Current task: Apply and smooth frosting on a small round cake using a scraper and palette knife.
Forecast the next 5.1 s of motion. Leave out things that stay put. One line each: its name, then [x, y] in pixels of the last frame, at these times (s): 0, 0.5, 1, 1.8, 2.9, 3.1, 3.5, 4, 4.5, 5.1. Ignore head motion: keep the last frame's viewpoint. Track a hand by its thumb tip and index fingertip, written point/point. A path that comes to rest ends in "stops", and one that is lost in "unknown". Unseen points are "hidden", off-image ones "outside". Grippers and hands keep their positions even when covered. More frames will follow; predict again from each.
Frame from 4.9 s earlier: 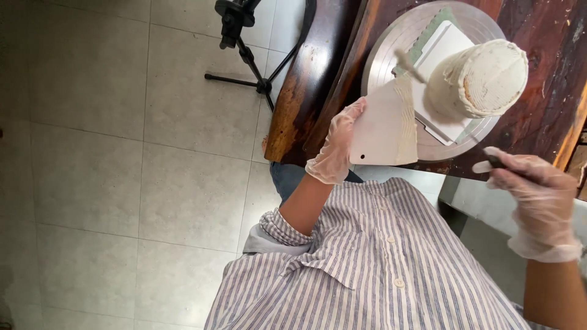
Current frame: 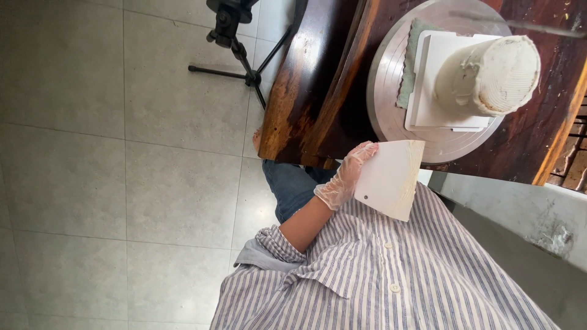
white plastic scraper: [391, 178] [359, 147] [328, 154] [326, 124] [445, 170] [449, 176] [468, 165] [474, 131] [465, 106] [461, 115]
round metal turntable: [440, 81] [440, 81] [440, 81] [440, 81] [440, 81] [440, 81] [440, 81] [440, 81] [440, 81] [470, 58]
small frosted cake on square board: [486, 79] [486, 79] [486, 79] [486, 79] [486, 79] [486, 79] [486, 79] [486, 79] [486, 79] [541, 47]
left hand: [373, 147]/[379, 151] [345, 119]/[354, 119] [313, 125]/[323, 127] [298, 110]/[304, 105] [365, 112]/[362, 87] outside outside [348, 96]/[337, 83] [395, 133]/[387, 128] [352, 62]/[344, 56]

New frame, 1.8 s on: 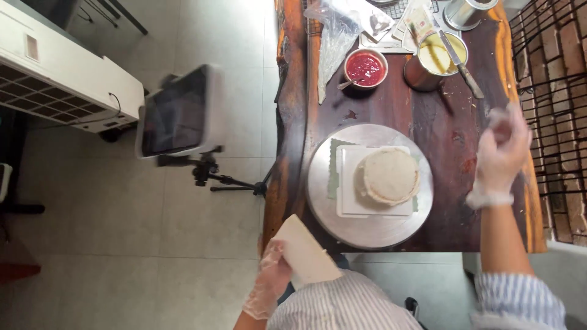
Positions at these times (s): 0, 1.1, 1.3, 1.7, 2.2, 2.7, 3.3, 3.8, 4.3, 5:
white plastic scraper: [305, 253] [421, 303] [428, 309] [443, 297] [444, 256] [423, 235] [423, 244] [418, 252] [415, 259] [412, 258]
round metal turntable: [370, 186] [370, 186] [370, 186] [370, 186] [370, 186] [370, 186] [392, 194] [383, 194] [382, 196] [381, 202]
small frosted cake on square board: [387, 176] [387, 176] [387, 176] [387, 176] [387, 176] [387, 176] [438, 229] [417, 230] [404, 229] [395, 228]
left hand: [278, 242]/[285, 236] [314, 263]/[308, 243] [286, 199]/[252, 161] [315, 158]/[285, 111] [312, 236]/[304, 224] [371, 259]/[364, 252] [318, 201]/[312, 195] [304, 195]/[315, 195] [298, 200]/[314, 195] [295, 200]/[316, 197]
right hand: [486, 132]/[510, 107] [402, 309]/[421, 296] [411, 313]/[432, 302] [425, 306]/[438, 295] [440, 268]/[442, 263] [417, 249]/[424, 247] [417, 254]/[425, 252] [416, 258]/[423, 258] [412, 261]/[418, 262] [407, 259]/[414, 257]

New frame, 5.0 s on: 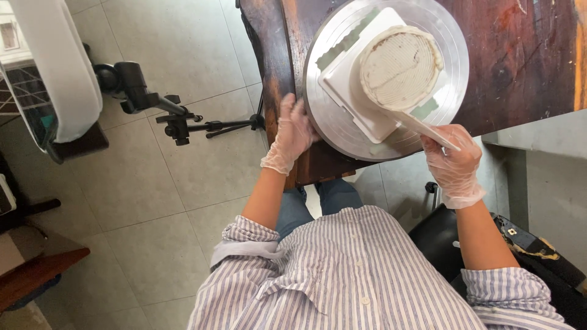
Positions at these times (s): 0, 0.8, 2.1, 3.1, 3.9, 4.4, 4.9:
white plastic scraper: [426, 130] [434, 126] [438, 140] [430, 133] stops
round metal turntable: [386, 77] [381, 77] [376, 72] [375, 85] [367, 81] [362, 77] [366, 76]
small frosted cake on square board: [397, 72] [407, 63] [398, 79] [388, 79] [393, 71] [392, 75] [389, 82]
left hand: [282, 96]/[308, 91] [265, 92]/[304, 85] [261, 87]/[300, 95] [252, 92]/[296, 88] [261, 93]/[295, 96] [259, 90]/[296, 96] [257, 83]/[299, 98]
right hand: [420, 133]/[428, 129] [429, 129]/[437, 129] [431, 136]/[431, 129] [424, 131]/[423, 125] [430, 127]/[429, 122] stops

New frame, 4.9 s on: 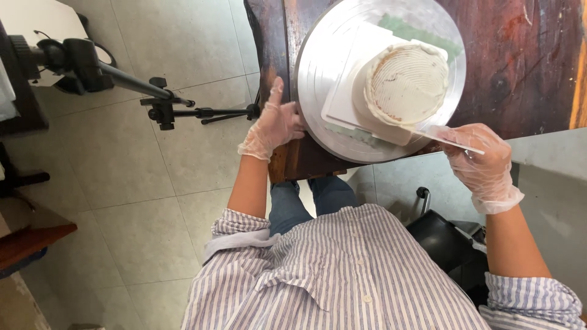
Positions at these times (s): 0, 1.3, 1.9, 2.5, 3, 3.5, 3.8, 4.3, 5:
white plastic scraper: [444, 139] [544, 159] [527, 169] [517, 139] [289, 58] [290, 74] [320, 45] [342, 23] [348, 18]
palette knife with dark handle: hidden hidden outside outside outside outside outside outside [469, 55]
round metal turntable: [381, 78] [380, 45] stops
small frosted cake on square board: [403, 86] [387, 48] stops
left hand: [268, 76]/[308, 95] [254, 163]/[182, 147] [243, 69]/outside [366, 189]/[319, 154] [289, 94]/[275, 80] [260, 91]/[256, 79] [277, 44]/[279, 32] [300, 3]/outside [308, 2]/[316, 2]
right hand: [441, 138]/[442, 133] [523, 169]/[536, 152] [504, 184]/[516, 171] [478, 157]/[499, 149] [416, 23]/outside outside outside outside [565, 60]/[555, 52]

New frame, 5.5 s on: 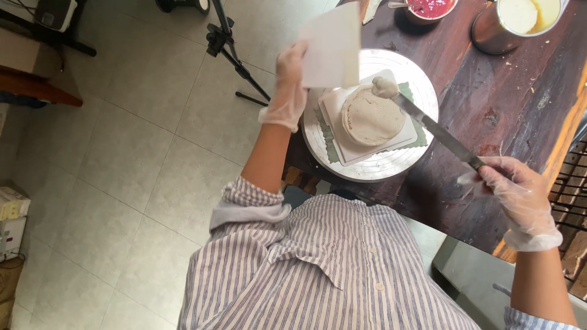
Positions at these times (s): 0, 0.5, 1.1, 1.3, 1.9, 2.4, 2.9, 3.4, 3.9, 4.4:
white plastic scraper: [331, 48] [297, 149] [308, 154] [308, 153] [302, 143] [288, 118] [301, 159] [290, 136] [301, 154] [282, 124]
palette knife with dark handle: [433, 127] [433, 125] [427, 127] [415, 137] [428, 126] [413, 138] [428, 109] [415, 135] [433, 102] [420, 130]
small frosted cake on square board: [373, 116] [373, 116] [382, 115] [383, 115] [382, 114] [377, 107] [380, 107] [382, 99] [385, 97] [388, 94]
left hand: [310, 47]/[313, 53] [287, 152]/[300, 146] [300, 155]/[313, 153] [300, 153]/[315, 149] [292, 146]/[308, 139] [278, 122]/[292, 113] [293, 155]/[310, 150] [281, 136]/[298, 127] [293, 150]/[308, 146] [273, 126]/[290, 115]
right hand: [482, 170]/[474, 164] [482, 155]/[488, 152] [482, 156]/[476, 151] [472, 166]/[471, 159] [479, 169]/[482, 160] [470, 170]/[473, 158] [480, 145]/[486, 135] [472, 160]/[476, 150] [484, 144]/[487, 131] [478, 158]/[483, 146]

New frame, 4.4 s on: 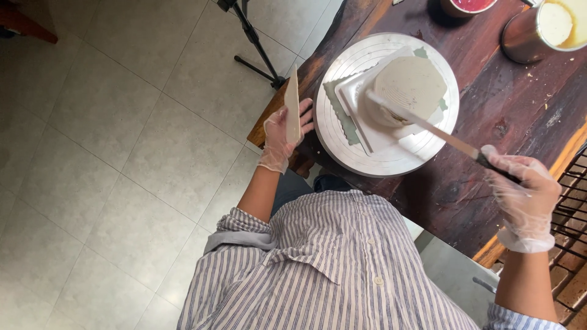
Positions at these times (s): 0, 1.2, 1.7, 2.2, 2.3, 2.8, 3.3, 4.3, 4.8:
white plastic scraper: [293, 105] [299, 120] [304, 122] [296, 109] [301, 119] [300, 110] [306, 131] [302, 127] [291, 110]
palette knife with dark handle: [440, 134] [479, 111] [457, 122] [468, 119] [462, 114] [437, 128] [454, 109] [444, 105] [455, 112]
small frosted cake on square board: [406, 91] [415, 105] [412, 107] [403, 109] [402, 108] [397, 106] [395, 103] [393, 95] [391, 89]
left hand: [284, 106]/[301, 97] [290, 119]/[308, 113] [296, 120]/[315, 117] [287, 110]/[302, 104] [291, 118]/[308, 112] [290, 110]/[309, 104] [296, 126]/[315, 122] [293, 123]/[313, 120] [283, 111]/[301, 105]
right hand: [488, 170]/[496, 160] [517, 154]/[528, 146] [499, 157]/[507, 148] [508, 165]/[516, 155] [504, 158]/[514, 147] [485, 159]/[492, 149] [499, 147]/[506, 137] [490, 138]/[496, 127] [499, 151]/[503, 140]

